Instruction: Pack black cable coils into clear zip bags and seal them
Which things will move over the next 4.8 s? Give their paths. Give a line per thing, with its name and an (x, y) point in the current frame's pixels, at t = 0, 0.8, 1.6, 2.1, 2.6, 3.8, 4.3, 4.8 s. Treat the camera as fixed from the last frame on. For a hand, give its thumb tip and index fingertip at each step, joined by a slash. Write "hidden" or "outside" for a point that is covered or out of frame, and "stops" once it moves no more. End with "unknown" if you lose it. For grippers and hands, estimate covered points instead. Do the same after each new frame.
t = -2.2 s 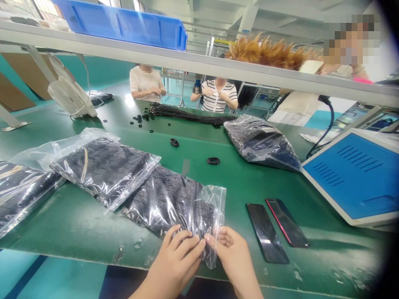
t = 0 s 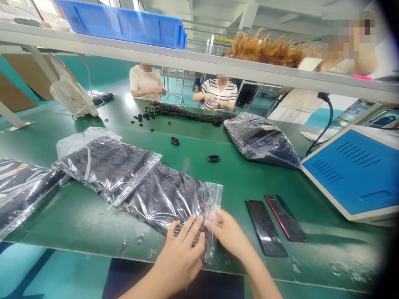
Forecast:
left hand: (201, 253)/(204, 237) (201, 253)/(203, 238) (214, 264)/(208, 220) (213, 259)/(206, 217) (215, 257)/(207, 218) (213, 249)/(211, 214) (211, 217)/(208, 214) (209, 220)/(207, 213)
right hand: (207, 216)/(208, 219) (207, 211)/(204, 210) (204, 217)/(203, 221) (206, 200)/(203, 197) (206, 208)/(204, 205) (204, 207)/(204, 210) (233, 196)/(232, 195) (216, 161)/(219, 161)

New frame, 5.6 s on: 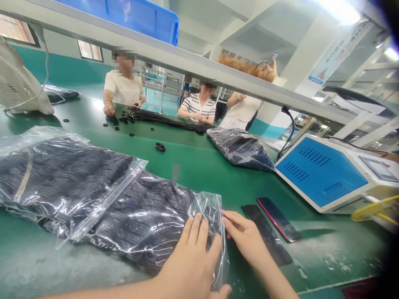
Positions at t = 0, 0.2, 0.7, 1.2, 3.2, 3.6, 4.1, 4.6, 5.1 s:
clear zip bag of black cable coils: (159, 223) (158, 223) (160, 223) (158, 222) (169, 224) (157, 223) stops
black cable coil: (207, 199) (208, 215) hidden hidden hidden hidden hidden hidden hidden
black cable coil: (160, 147) (160, 147) (160, 147) (160, 147) (177, 156) (220, 186) (230, 215) (217, 212) hidden
left hand: (233, 289)/(218, 234) (231, 280)/(218, 230) (224, 262)/(227, 236) (221, 256)/(224, 234) (218, 239)/(215, 226) (235, 293)/(217, 227) (235, 293)/(218, 227) (230, 292)/(228, 228) (227, 288)/(229, 230)
right hand: (222, 217)/(216, 214) (209, 217)/(205, 211) (206, 213)/(201, 212) (206, 215)/(198, 216) (179, 151)/(175, 155) (225, 188)/(222, 183) (239, 225)/(234, 218) (218, 217)/(219, 211) (211, 214)/(210, 210)

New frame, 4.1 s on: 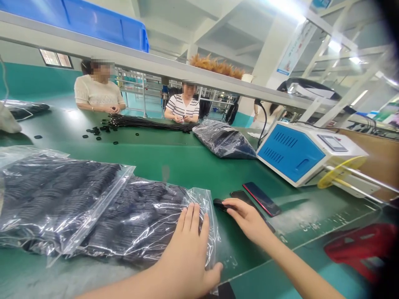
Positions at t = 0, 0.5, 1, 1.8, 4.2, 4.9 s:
clear zip bag of black cable coils: (150, 224) (151, 225) (151, 225) (151, 225) (155, 226) (164, 233)
black cable coil: (219, 203) (206, 202) hidden hidden hidden hidden
left hand: (226, 267)/(209, 216) (223, 269)/(216, 215) (221, 266)/(218, 217) (217, 267)/(218, 216) (227, 270)/(224, 234) (179, 267)/(171, 222)
right hand: (227, 210)/(223, 205) (208, 207)/(209, 202) (201, 205)/(201, 203) (196, 206)/(191, 200) (194, 205)/(186, 203) (198, 211)/(186, 204)

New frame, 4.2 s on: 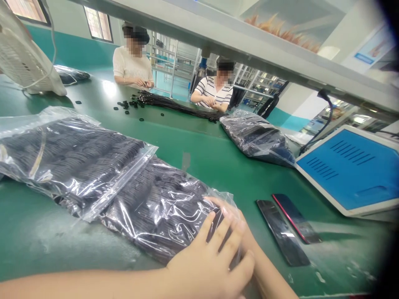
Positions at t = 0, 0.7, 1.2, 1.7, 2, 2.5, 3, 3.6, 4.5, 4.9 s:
clear zip bag of black cable coils: (170, 214) (179, 226) (179, 223) (180, 223) (180, 225) (180, 228) (182, 227) (180, 225) (179, 229) (175, 228)
left hand: (249, 296)/(251, 251) (190, 266)/(188, 215) (208, 295)/(185, 252) unknown
right hand: (217, 205)/(205, 199) (221, 213)/(206, 200) (221, 256)/(213, 207) (218, 267)/(203, 263) (218, 268)/(199, 265) (217, 261)/(202, 255) (209, 274)/(194, 266) (207, 281)/(188, 279) (209, 278)/(187, 255) (211, 281)/(204, 237)

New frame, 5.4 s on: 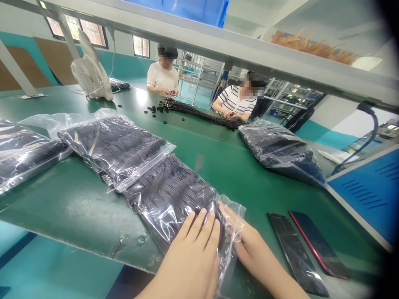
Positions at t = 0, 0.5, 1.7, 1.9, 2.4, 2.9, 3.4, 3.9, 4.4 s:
clear zip bag of black cable coils: (181, 209) (184, 215) (188, 215) (187, 215) (184, 216) (186, 212) stops
left hand: (221, 255)/(221, 224) (206, 207)/(204, 188) (195, 179)/(201, 174) (196, 180)/(202, 178) (202, 182)/(201, 183) (195, 170)/(196, 170) (203, 176)/(200, 180) (203, 177)/(204, 181) (199, 170)/(203, 171)
right hand: (231, 231)/(219, 208) (222, 216)/(216, 198) (218, 210)/(217, 189) (217, 213)/(215, 191) (214, 209)/(216, 189) (214, 211)/(215, 192) stops

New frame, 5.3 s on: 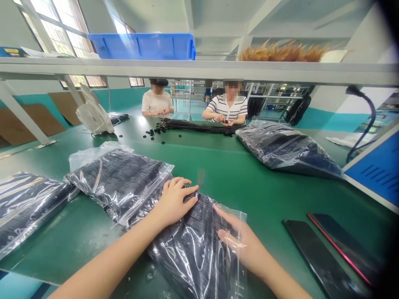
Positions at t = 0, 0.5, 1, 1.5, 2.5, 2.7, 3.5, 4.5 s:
clear zip bag of black cable coils: (193, 239) (192, 244) (193, 240) (184, 223) (181, 223) (181, 227) (184, 224) (180, 239)
black cable coil: hidden (229, 143) (229, 143) (229, 143) (224, 159) (231, 171) (191, 144) (275, 225)
black cable coil: hidden hidden hidden hidden hidden (184, 139) (187, 148) (247, 204)
left hand: (195, 197)/(199, 189) (224, 234)/(225, 210) (222, 230)/(224, 217) (231, 226)/(221, 223) (230, 231)/(226, 224) (229, 230)/(226, 228) (238, 235)/(231, 228) (244, 246)/(228, 233)
right hand: (217, 229)/(214, 207) (228, 226)/(220, 217) (227, 224)/(218, 216) (247, 183)/(243, 187) (225, 164)/(228, 159) (233, 179)/(236, 171) (192, 148)/(195, 148) (267, 220)/(270, 217)

